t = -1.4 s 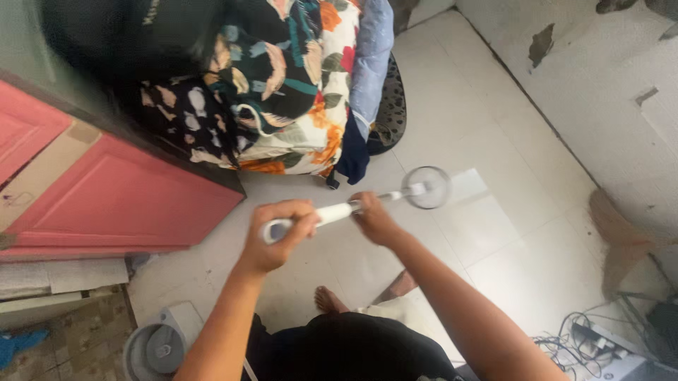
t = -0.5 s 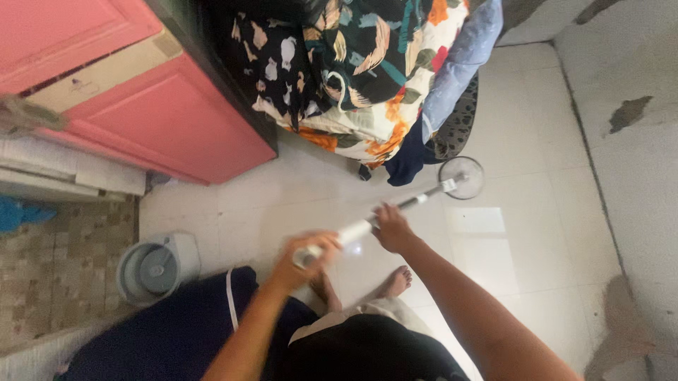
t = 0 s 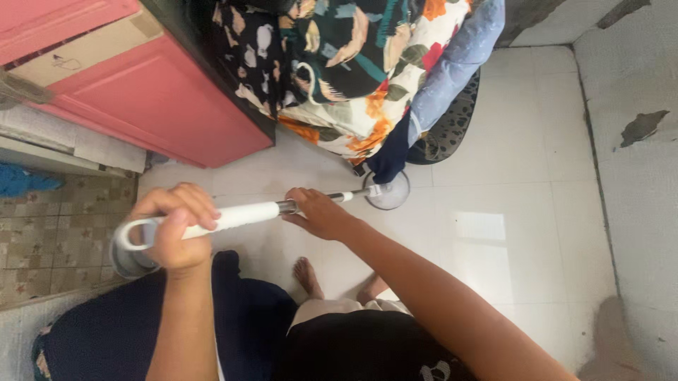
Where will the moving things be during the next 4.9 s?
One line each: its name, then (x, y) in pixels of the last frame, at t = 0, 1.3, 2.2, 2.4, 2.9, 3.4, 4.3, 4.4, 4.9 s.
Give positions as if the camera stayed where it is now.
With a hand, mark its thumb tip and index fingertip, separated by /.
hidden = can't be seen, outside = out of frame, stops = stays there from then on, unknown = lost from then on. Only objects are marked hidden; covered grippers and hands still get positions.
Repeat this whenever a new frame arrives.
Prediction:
white spin mop with round head: (328, 198) (511, 228) (344, 162) (380, 183) (391, 205) (424, 251) (553, 379) outside (565, 369)
left hand: (180, 213)/(183, 218) (468, 229)/(466, 229) (212, 109)/(228, 123) (287, 155)/(295, 162) (311, 148)/(312, 158) (354, 212)/(354, 221) (494, 377)/(492, 377) (509, 376)/(503, 377) (514, 380)/(509, 377)
right hand: (284, 218)/(289, 201) (468, 234)/(478, 220) (308, 168)/(317, 155) (350, 193)/(360, 180) (357, 204)/(371, 193) (388, 244)/(401, 235) (476, 335)/(494, 329) (479, 334)/(497, 332) (496, 333)/(511, 324)

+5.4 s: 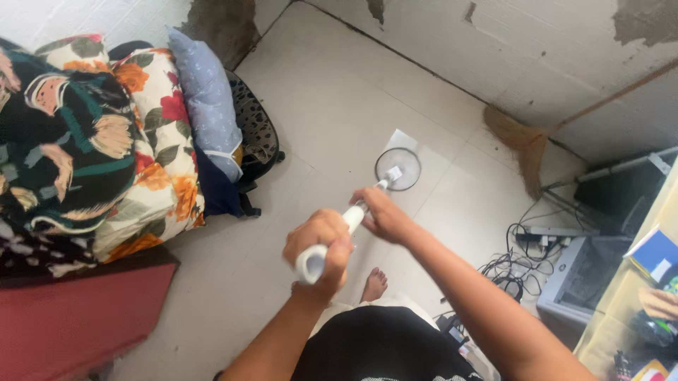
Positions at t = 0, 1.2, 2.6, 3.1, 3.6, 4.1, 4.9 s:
white spin mop with round head: (376, 189) (368, 127) (363, 94) (317, 78) (355, 58) (374, 104) (407, 152)
left hand: (344, 236)/(335, 247) (319, 168)/(316, 175) (313, 109)/(313, 116) (307, 101)/(308, 108) (363, 102)/(358, 102) (314, 130)/(310, 132) (312, 145)/(320, 155)
right hand: (359, 217)/(355, 199) (355, 165)/(352, 151) (346, 134)/(343, 120) (316, 128)/(309, 119) (357, 97)/(350, 93) (342, 143)/(341, 128) (360, 174)/(362, 162)

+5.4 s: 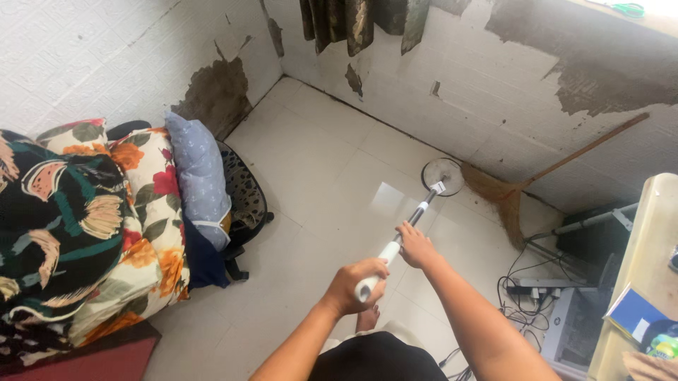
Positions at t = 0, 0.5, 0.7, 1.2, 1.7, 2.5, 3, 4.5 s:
white spin mop with round head: (414, 218) (299, 281) (227, 354) outside (216, 363) (268, 275) (282, 229) (214, 365)
left hand: (381, 283)/(382, 275) (190, 354)/(200, 360) outside outside outside outside (269, 321)/(282, 317) outside
right hand: (400, 249)/(397, 228) (275, 307)/(275, 291) outside/(209, 366) outside (250, 371)/(239, 364) (299, 303)/(286, 300) (296, 258)/(288, 253) (257, 366)/(241, 377)

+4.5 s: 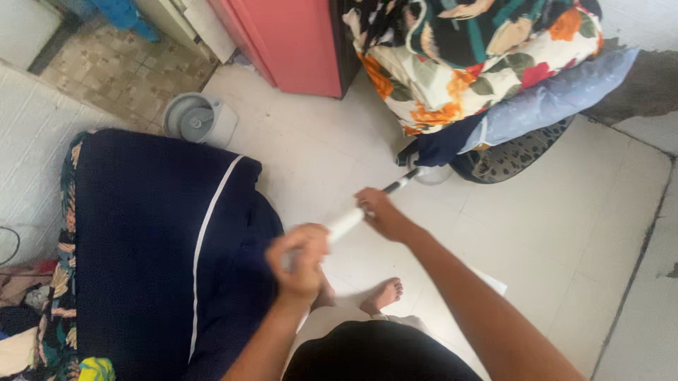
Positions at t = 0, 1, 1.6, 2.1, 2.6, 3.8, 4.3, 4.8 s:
white spin mop with round head: (390, 188) (320, 142) (372, 83) (406, 114) (399, 66) (465, 274) (427, 184) (424, 264)
left hand: (315, 242)/(302, 241) (187, 100)/(196, 114) outside/(259, 2) (337, 33)/(332, 50) outside (434, 190)/(424, 195) outside (383, 159)/(370, 164)
right hand: (365, 216)/(359, 204) (288, 158)/(294, 150) (331, 98)/(340, 94) (371, 137)/(381, 130) (368, 86)/(381, 81) (428, 254)/(439, 251) (396, 135)/(407, 141) (390, 237)/(410, 240)

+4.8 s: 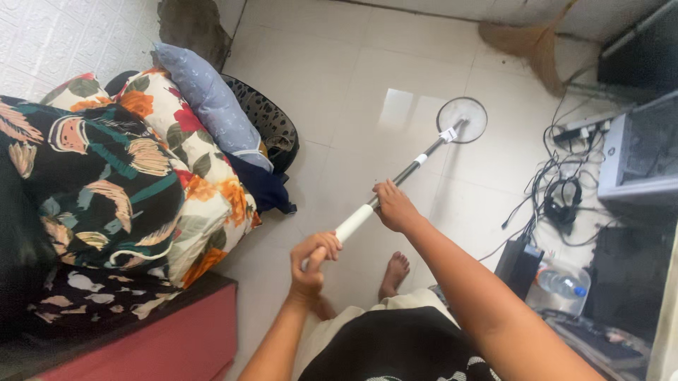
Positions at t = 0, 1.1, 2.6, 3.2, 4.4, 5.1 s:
white spin mop with round head: (400, 177) (294, 252) (456, 181) (381, 224) (330, 265) (376, 270)
left hand: (322, 248)/(330, 258) (186, 319)/(198, 324) (388, 230)/(388, 240) (310, 290)/(307, 291) (226, 298)/(225, 305) (265, 280)/(264, 291)
right hand: (377, 208)/(375, 190) (291, 261)/(288, 249) (412, 204)/(419, 184) (360, 236)/(364, 220) (315, 262)/(324, 250) (343, 258)/(353, 250)

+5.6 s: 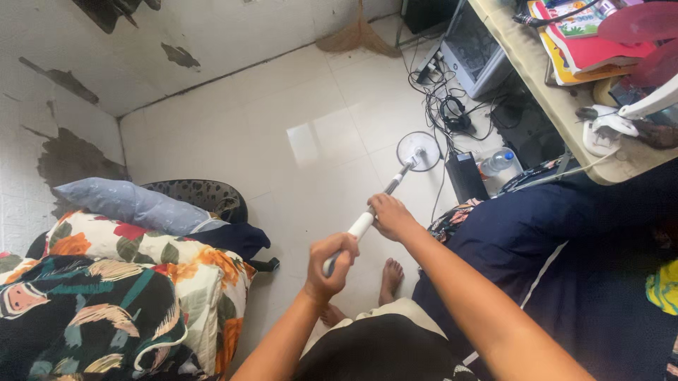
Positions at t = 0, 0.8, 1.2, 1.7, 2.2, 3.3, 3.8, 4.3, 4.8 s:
white spin mop with round head: (390, 187) (366, 173) (351, 149) (375, 123) (381, 107) (322, 187) (289, 284) (289, 191) (284, 134)
left hand: (346, 249)/(349, 255) (291, 226)/(304, 231) (318, 209)/(322, 219) (333, 159)/(344, 173) (366, 154)/(370, 156) (328, 264)/(326, 266) outside (293, 275)/(295, 279) (276, 193)/(284, 195)
right hand: (370, 218)/(369, 201) (340, 203)/(340, 192) (340, 195)/(333, 183) (355, 171)/(353, 158) (375, 158)/(370, 136) (333, 219)/(321, 206) (319, 296)/(301, 288) (308, 229)/(295, 220) (302, 180)/(286, 170)

